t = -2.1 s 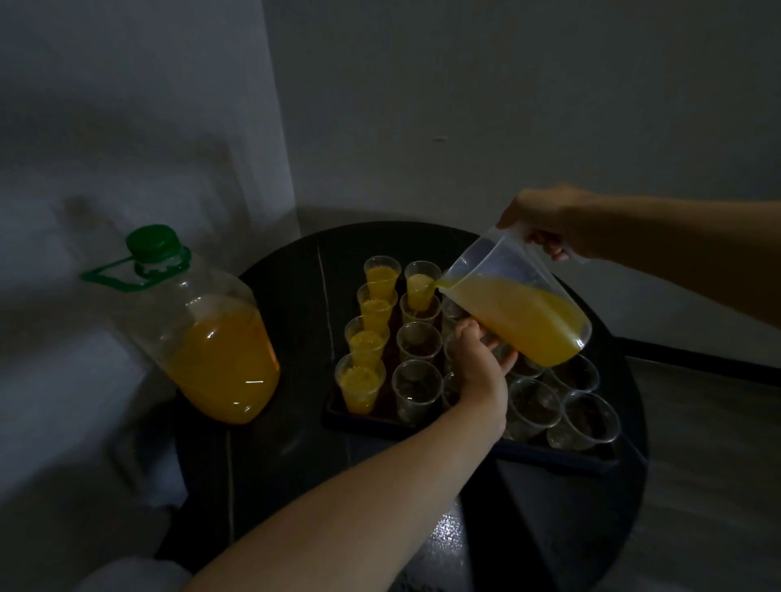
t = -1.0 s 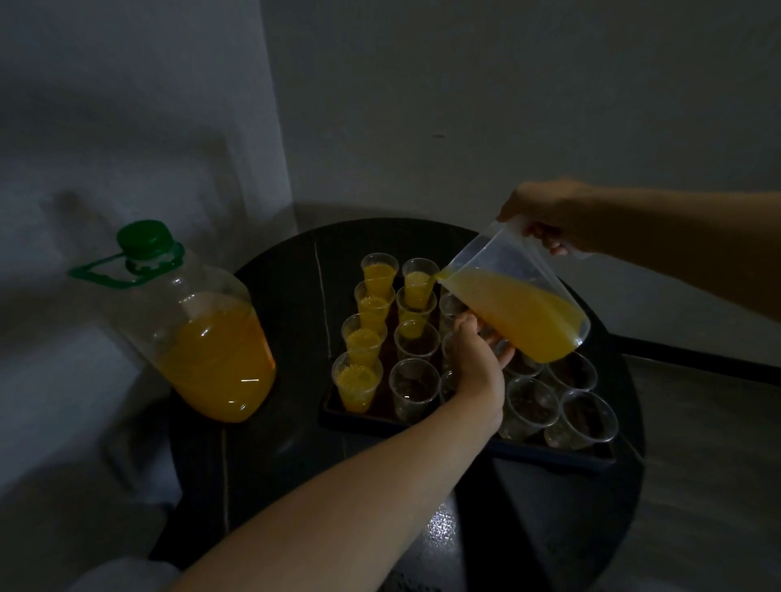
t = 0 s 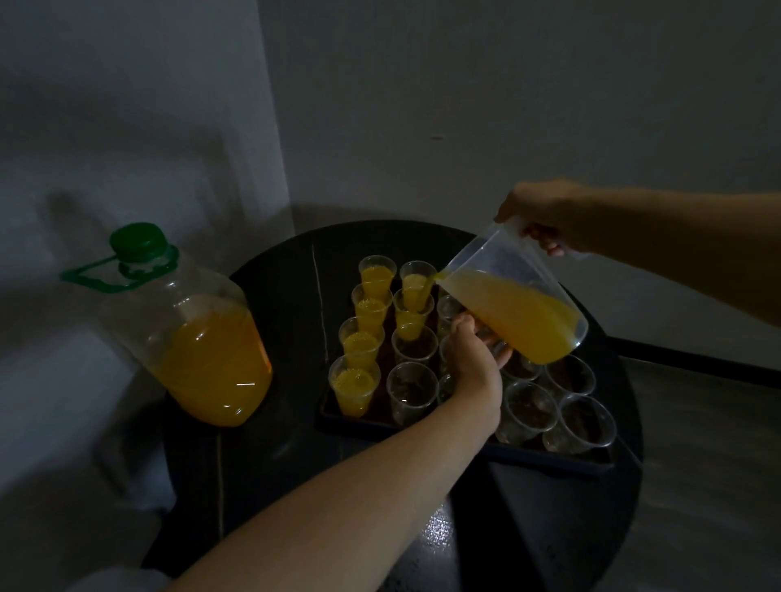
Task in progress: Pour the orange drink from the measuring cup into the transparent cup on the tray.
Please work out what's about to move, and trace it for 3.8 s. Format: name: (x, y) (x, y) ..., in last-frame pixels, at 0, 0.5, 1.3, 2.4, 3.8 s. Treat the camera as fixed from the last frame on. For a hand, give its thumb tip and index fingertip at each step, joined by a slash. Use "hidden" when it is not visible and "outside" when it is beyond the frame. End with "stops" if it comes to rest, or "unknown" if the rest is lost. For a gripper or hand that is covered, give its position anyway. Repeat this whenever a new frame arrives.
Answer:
clear plastic measuring cup: (512, 294) (511, 291) (512, 292) (503, 289) (513, 342)
left hand: (466, 313)/(475, 306) (464, 312)/(473, 306) (464, 312)/(473, 305) (461, 310)/(467, 300) (461, 368)/(479, 358)
right hand: (503, 218)/(515, 229) (502, 216)/(515, 228) (503, 216)/(517, 229) (500, 213)/(515, 228) (495, 267)/(505, 274)

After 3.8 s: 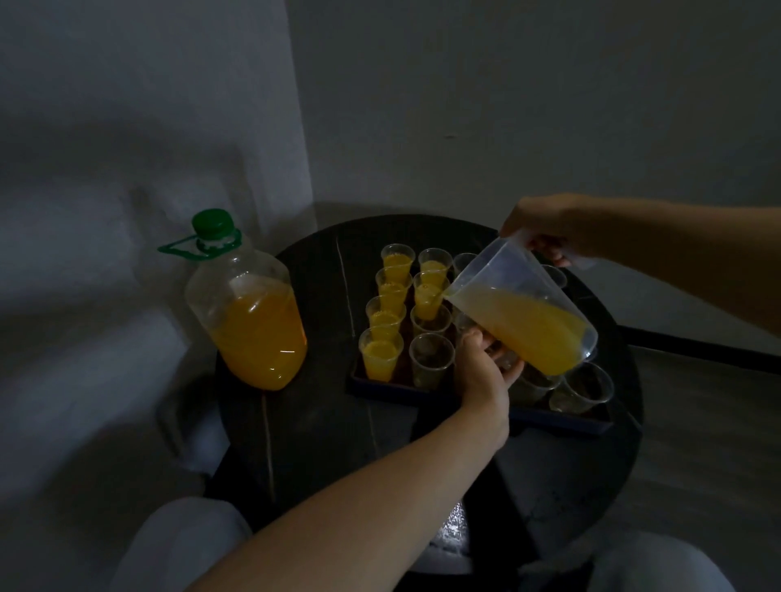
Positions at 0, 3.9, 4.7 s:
clear plastic measuring cup: (522, 306) (523, 302) (526, 338)
left hand: (477, 330)/(493, 323) (478, 323)/(495, 314) (476, 354)/(497, 347)
right hand: (506, 242)/(514, 248) (523, 231)/(524, 239) (510, 267)/(525, 278)

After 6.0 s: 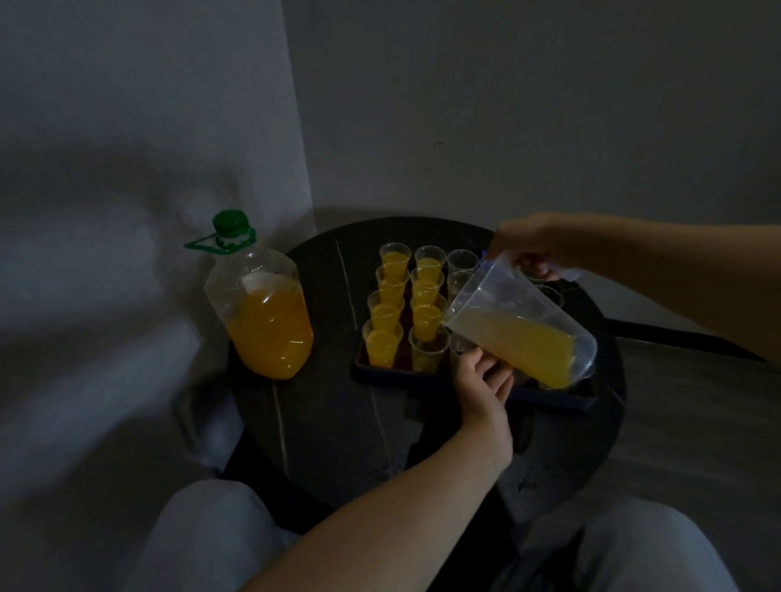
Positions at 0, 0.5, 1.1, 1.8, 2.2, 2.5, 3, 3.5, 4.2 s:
clear plastic measuring cup: (520, 322) (515, 324) (519, 322) (523, 322) (524, 319) (527, 315) (526, 317) (521, 317) (522, 250)
left hand: (477, 353)/(494, 348) (474, 355)/(494, 350) (474, 356)/(494, 347) (478, 358)/(498, 345) (480, 358)/(498, 343) (482, 361)/(501, 342) (481, 361)/(504, 344) (477, 361)/(496, 342) (476, 278)/(498, 263)
right hand: (493, 261)/(503, 269) (489, 265)/(498, 273) (485, 267)/(495, 274) (493, 266)/(501, 273) (489, 256)/(499, 265) (491, 255)/(505, 264) (499, 260)/(506, 267) (492, 257)/(499, 264) (523, 184)/(536, 195)

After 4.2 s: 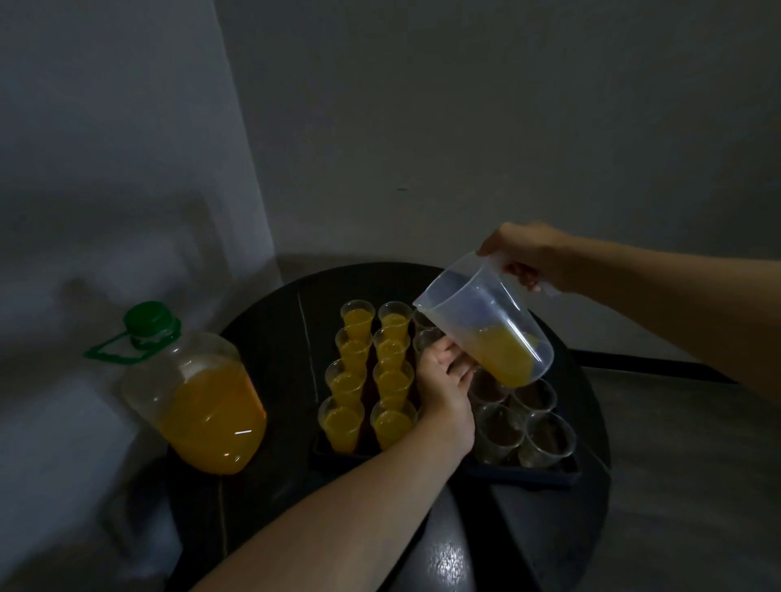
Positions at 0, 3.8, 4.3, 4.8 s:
clear plastic measuring cup: (486, 322) hidden hidden (477, 291)

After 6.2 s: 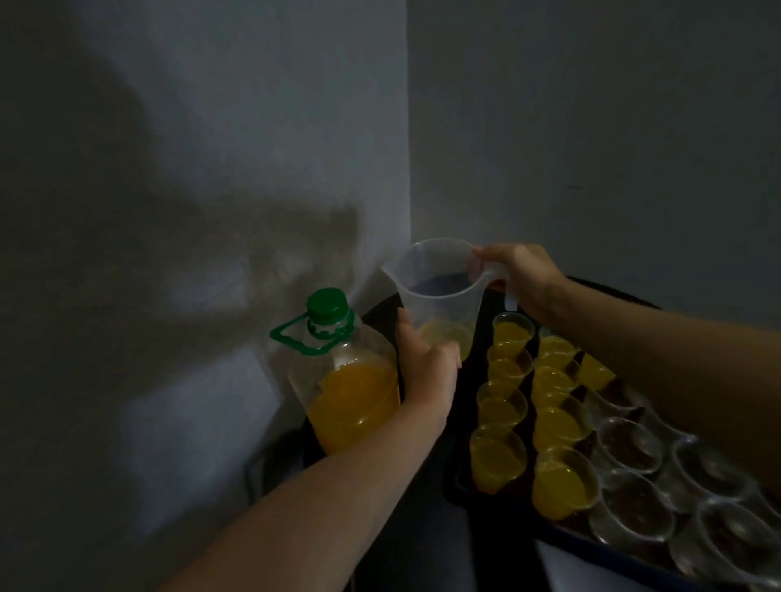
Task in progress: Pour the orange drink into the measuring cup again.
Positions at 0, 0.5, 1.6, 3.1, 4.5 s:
clear plastic measuring cup: (439, 297) (424, 326) (426, 347) stops
green bottle cap: (327, 304) (327, 304) (327, 304) (330, 301) (345, 286)
left hand: (453, 367)/(421, 304) (456, 383)/(391, 336) (468, 420)/(407, 375) (391, 393)/(315, 333) (388, 392)/(315, 334)
right hand: (477, 253)/(475, 261) (452, 292)/(446, 294) (490, 265)/(489, 270) (303, 317)/(326, 296) (320, 305)/(340, 267)

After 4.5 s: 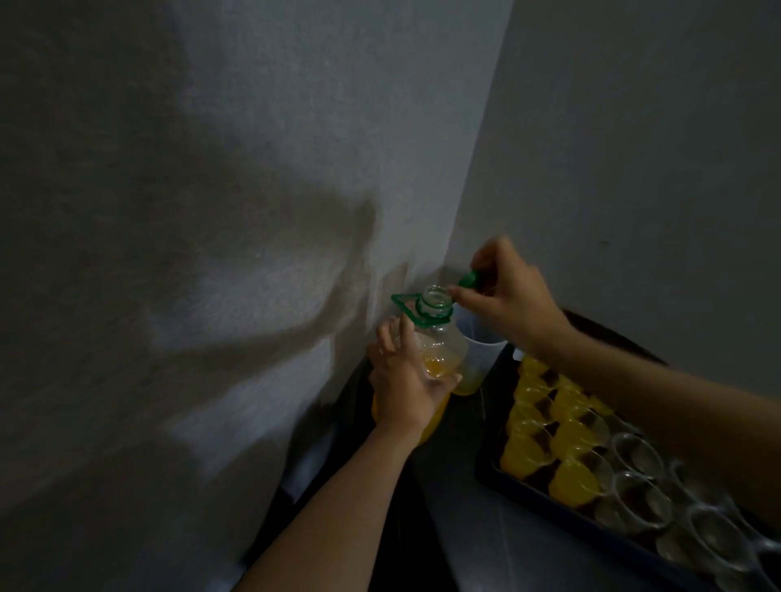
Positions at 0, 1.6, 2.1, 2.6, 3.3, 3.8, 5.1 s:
large orange drink bottle: (422, 366) (409, 365) (411, 362) (407, 333) (413, 344) (403, 343) (391, 349)
green bottle cap: (472, 281) (470, 530) stops
left hand: (460, 375)/(404, 317) (418, 394)/(392, 371) (422, 401)/(379, 362) (417, 361)/(381, 303) (431, 366)/(405, 315) (423, 360)/(406, 306) (409, 366)/(393, 315)
right hand: (450, 292)/(470, 266) (409, 325)/(408, 299) (433, 273)/(432, 279) (488, 223)/(483, 222) (499, 260)/(493, 253) (496, 271)/(487, 264) (485, 296)/(477, 291)

